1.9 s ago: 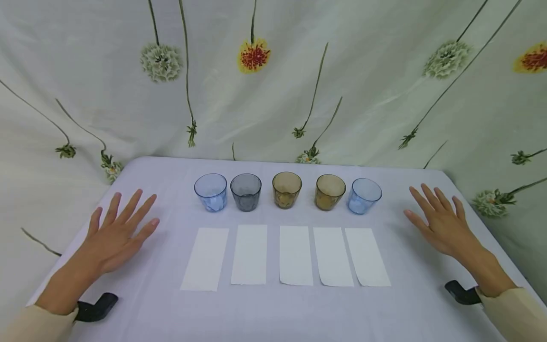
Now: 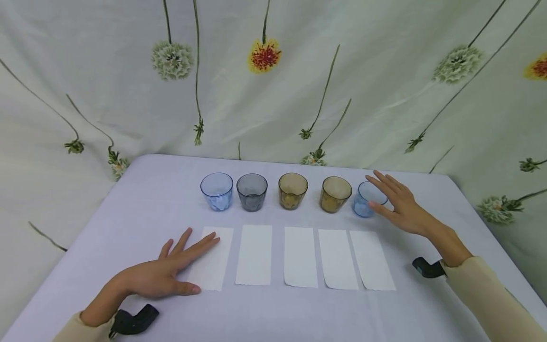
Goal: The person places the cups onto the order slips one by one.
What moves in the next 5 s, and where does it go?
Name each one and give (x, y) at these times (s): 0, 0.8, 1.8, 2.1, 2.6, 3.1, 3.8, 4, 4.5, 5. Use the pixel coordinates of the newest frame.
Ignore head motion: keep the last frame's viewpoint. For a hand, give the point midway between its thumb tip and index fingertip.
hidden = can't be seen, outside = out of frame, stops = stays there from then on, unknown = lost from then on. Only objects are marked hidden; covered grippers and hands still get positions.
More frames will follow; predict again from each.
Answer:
blue glass cup: (369, 199) (369, 199) (370, 199) (373, 200) (375, 204) (376, 213) (384, 236) (384, 238) (384, 242) (382, 246)
right hand: (356, 191) (353, 189) (353, 193) (356, 194) (357, 199) (358, 209) (363, 231) (364, 233) (365, 239) (363, 245)

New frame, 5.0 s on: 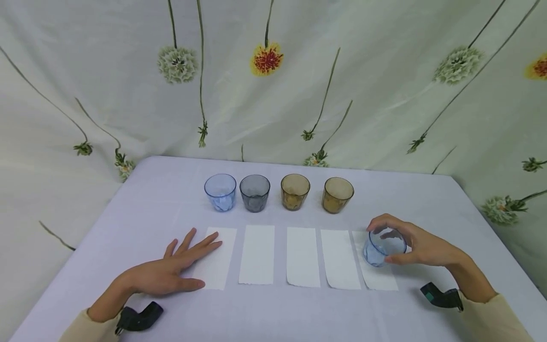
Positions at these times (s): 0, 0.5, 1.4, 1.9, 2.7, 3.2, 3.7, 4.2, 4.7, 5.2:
amber glass cup: (338, 195) (338, 195) (338, 195) (338, 195) (338, 195) (338, 195) (336, 194) (336, 195) (333, 200) (336, 208)
right hand: (365, 245) (364, 245) (370, 228) (360, 199) (337, 185) (327, 190) (324, 190) (323, 193) (320, 198) (321, 207)

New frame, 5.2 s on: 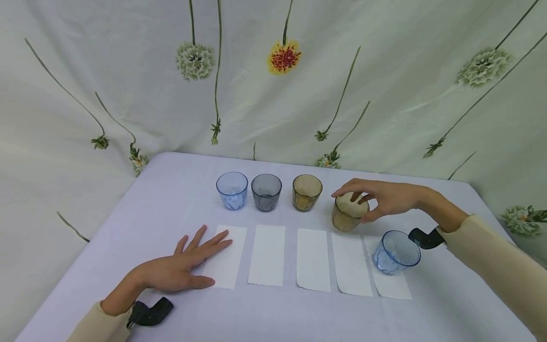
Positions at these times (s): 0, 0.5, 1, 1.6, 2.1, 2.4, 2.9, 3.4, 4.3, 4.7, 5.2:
amber glass cup: (350, 211) (353, 221) (354, 235) (356, 242) stops
right hand: (335, 209) (338, 220) (339, 233) (341, 240) (341, 241) (341, 242) (342, 242) (361, 231) (393, 243) (388, 246) (387, 247)

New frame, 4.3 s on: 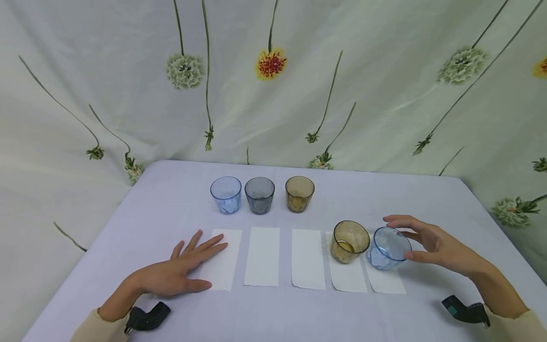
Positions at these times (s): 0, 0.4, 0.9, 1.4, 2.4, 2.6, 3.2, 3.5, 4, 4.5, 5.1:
left hand: (210, 263) (210, 262) (207, 255) (218, 239) (273, 180) (284, 180) (297, 181) (299, 184) (299, 187) stops

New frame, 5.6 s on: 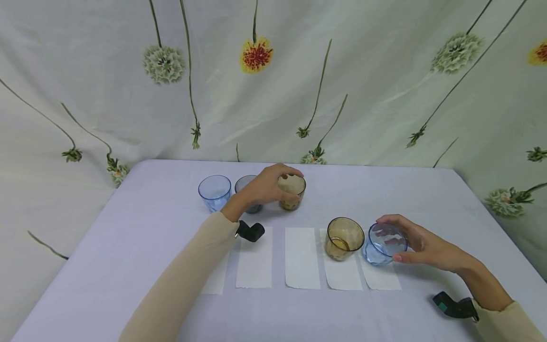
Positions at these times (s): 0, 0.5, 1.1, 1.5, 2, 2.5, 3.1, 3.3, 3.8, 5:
amber glass cup: (291, 192) (292, 189) (297, 198) (298, 207) (296, 225) (297, 232) (301, 239) stops
left hand: (291, 188) (293, 187) (298, 197) (301, 209) (299, 229) (300, 236) (303, 242) (303, 241) stops

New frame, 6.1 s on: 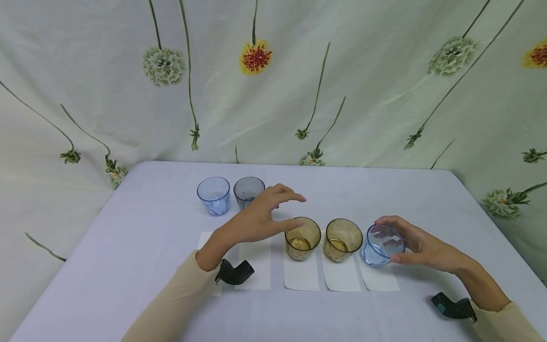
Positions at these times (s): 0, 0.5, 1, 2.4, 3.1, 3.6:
left hand: (293, 213) (274, 199) (255, 190) stops

